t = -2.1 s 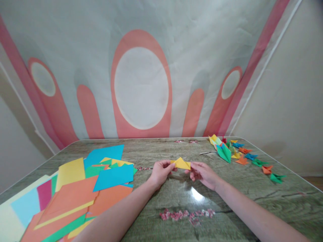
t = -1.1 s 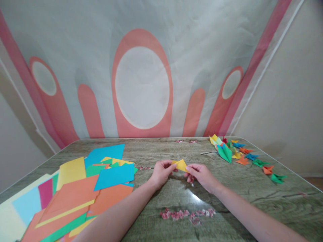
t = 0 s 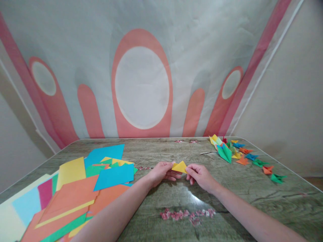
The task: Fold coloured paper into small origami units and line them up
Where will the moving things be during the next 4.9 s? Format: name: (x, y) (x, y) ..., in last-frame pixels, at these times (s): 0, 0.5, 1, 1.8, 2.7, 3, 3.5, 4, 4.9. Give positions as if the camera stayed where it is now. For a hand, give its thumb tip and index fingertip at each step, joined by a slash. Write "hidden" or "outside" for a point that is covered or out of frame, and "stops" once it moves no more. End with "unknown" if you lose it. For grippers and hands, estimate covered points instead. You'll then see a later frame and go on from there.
left hand: (176, 162)/(181, 169) (178, 165)/(180, 173) (181, 168)/(178, 173) (182, 171)/(180, 177) (177, 165)/(175, 170) (177, 163)/(175, 169) (176, 162)/(174, 168) (177, 172)/(178, 159) (181, 178)/(184, 165)

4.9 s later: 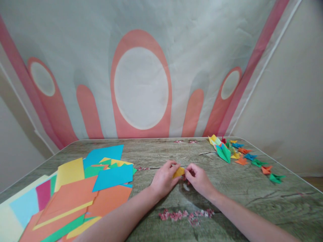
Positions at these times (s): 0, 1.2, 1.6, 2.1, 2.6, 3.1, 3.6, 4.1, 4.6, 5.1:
left hand: (180, 178)/(183, 166) (180, 175)/(181, 166) (176, 176)/(182, 171) (176, 181)/(181, 173) (176, 179)/(180, 173) (177, 181)/(181, 172) (177, 179)/(177, 178) (177, 178)/(176, 179) (175, 177)/(174, 177) (180, 180)/(181, 178)
right hand: (184, 170)/(186, 175) (184, 173)/(178, 165) (185, 173)/(177, 169) (186, 177)/(178, 174) (183, 178)/(177, 175) (185, 181)/(179, 179) (185, 179)/(181, 178) (186, 177)/(184, 178) stops

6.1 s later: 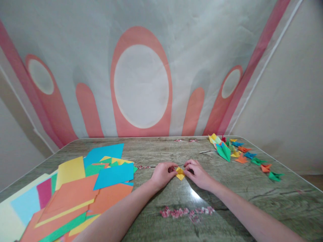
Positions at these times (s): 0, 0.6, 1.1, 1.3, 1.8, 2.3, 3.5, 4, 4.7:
left hand: (177, 173)/(179, 168) (174, 172)/(177, 170) (174, 174)/(175, 174) (174, 173)/(174, 173) (175, 173)/(175, 173) (175, 172)/(174, 173) (180, 170)/(176, 174) (179, 170)/(173, 170) (178, 176)/(183, 173)

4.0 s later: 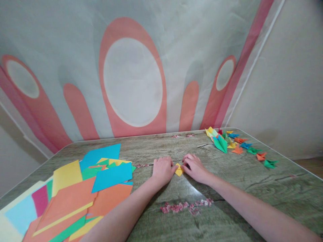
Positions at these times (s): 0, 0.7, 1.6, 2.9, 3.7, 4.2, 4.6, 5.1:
left hand: (177, 166)/(172, 166) (176, 172)/(182, 168) (174, 171)/(179, 166) (172, 172)/(171, 170) (173, 173)/(172, 170) (170, 173)/(171, 171) (175, 169)/(175, 163) (176, 170)/(176, 163)
right hand: (183, 166)/(185, 168) (182, 166)/(184, 166) (183, 169)/(181, 171) (183, 170)/(180, 171) (182, 172)/(175, 170) (184, 169)/(181, 169) stops

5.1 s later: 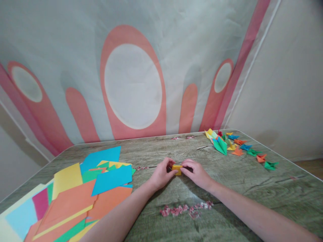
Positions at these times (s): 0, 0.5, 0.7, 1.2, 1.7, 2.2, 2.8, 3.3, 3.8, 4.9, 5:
left hand: (176, 172)/(176, 165) (180, 169)/(177, 172) (179, 166)/(176, 170) (180, 172)/(179, 166) (174, 173)/(176, 174) (177, 173)/(176, 176) (176, 171)/(177, 168) (174, 169)/(176, 166) (174, 168)/(176, 167) (176, 170)/(178, 171) (176, 170)/(178, 171)
right hand: (182, 168)/(180, 170) (183, 167)/(182, 173) (179, 175)/(179, 170) (186, 169)/(184, 170) (184, 171)/(184, 174) (182, 172)/(182, 174) (181, 168)/(183, 171) (181, 169)/(183, 171) (180, 167)/(182, 169) stops

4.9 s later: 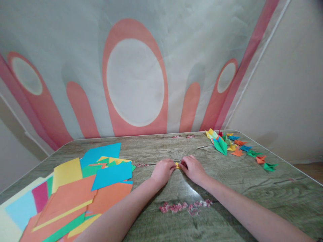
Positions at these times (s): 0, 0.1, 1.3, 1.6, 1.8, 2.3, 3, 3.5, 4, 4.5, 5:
left hand: (176, 168)/(178, 169) (176, 168)/(178, 169) (174, 171)/(176, 171) (174, 171)/(176, 171) (174, 171)/(176, 171) (173, 172)/(176, 169) (172, 174)/(178, 170) (169, 174)/(172, 173) (177, 171)/(180, 167) (177, 168)/(181, 164) (181, 172)/(183, 166)
right hand: (180, 164)/(183, 166) (180, 164)/(183, 166) (183, 171)/(180, 169) (183, 172)/(179, 169) (185, 171)/(181, 170) (187, 167)/(182, 165) (183, 170)/(179, 169) (184, 170)/(178, 168) (185, 169)/(177, 166) (181, 169)/(178, 164) (181, 170)/(180, 165)

